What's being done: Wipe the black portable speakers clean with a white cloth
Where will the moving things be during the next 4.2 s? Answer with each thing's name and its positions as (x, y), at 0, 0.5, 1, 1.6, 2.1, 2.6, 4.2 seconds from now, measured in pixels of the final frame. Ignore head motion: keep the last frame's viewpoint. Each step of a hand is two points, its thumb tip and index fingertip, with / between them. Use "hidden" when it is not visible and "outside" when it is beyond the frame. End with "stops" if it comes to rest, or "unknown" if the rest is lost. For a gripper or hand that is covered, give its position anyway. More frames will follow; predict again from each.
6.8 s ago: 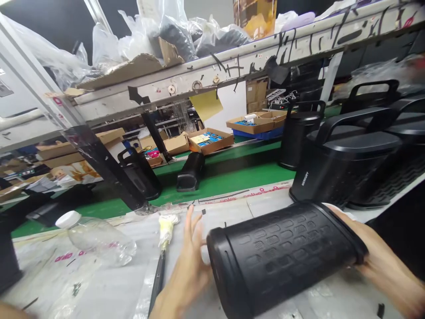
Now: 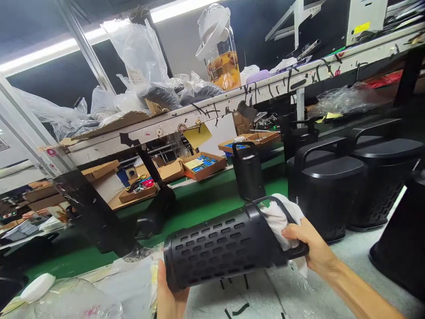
black portable speaker: (226, 245) (224, 252) (223, 258) (197, 196) (192, 205) stops
black portable speaker: (325, 192) (325, 192) (325, 192) (325, 192) (325, 192) (325, 192) (244, 245)
white cloth: (286, 222) (286, 234) (287, 252) (199, 218) (233, 236) (357, 164) (299, 226)

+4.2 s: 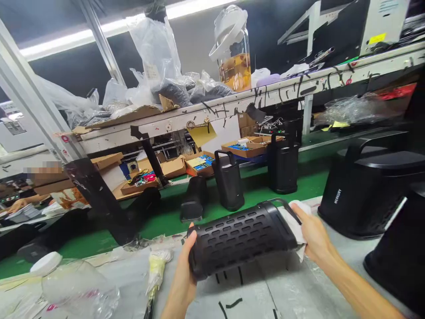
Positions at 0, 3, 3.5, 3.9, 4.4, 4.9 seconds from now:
black portable speaker: (242, 239) (254, 247) (246, 250) (251, 251) (247, 250) (258, 255)
white cloth: (297, 226) (226, 248) (285, 235) (235, 244) (341, 302) (314, 265)
right hand: (288, 201)/(282, 207) (222, 274)/(205, 246) (271, 253)/(262, 224) (225, 256)/(212, 231) (346, 295)/(325, 276) (279, 223)/(280, 228)

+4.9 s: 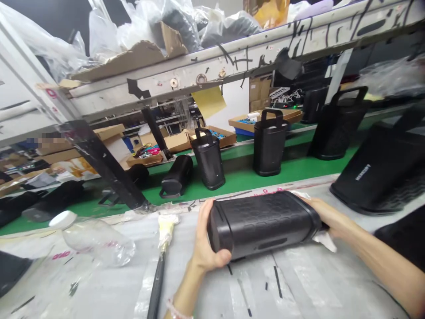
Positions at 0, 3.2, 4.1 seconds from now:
black portable speaker: (264, 225) (264, 226) (229, 174)
white cloth: (322, 236) (244, 230) (304, 165)
left hand: (225, 250)/(209, 200) (208, 213)/(213, 205) (159, 190)/(162, 158)
right hand: (290, 197)/(290, 202) (235, 252)/(221, 224) (302, 139)/(293, 138)

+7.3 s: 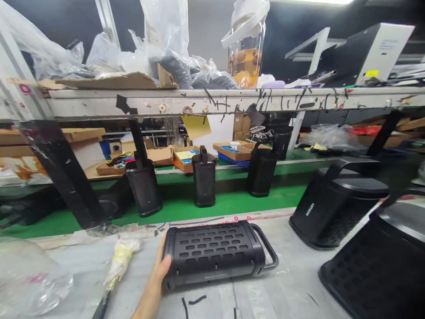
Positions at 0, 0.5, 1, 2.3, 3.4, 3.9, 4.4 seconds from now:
white cloth: hidden hidden (297, 251) (234, 254) (261, 249) (249, 246) (263, 228)

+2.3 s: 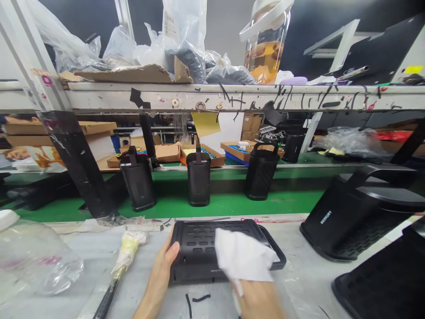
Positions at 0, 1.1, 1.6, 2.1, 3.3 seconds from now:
black portable speaker: hidden (220, 252) (222, 253) (225, 260) (226, 249)
white cloth: (242, 255) (272, 254) (259, 250) (275, 232) (289, 233)
right hand: (240, 277)/(228, 255) (276, 243)/(268, 228) (266, 281)/(250, 259) (267, 241)/(263, 221) (289, 229)/(287, 229)

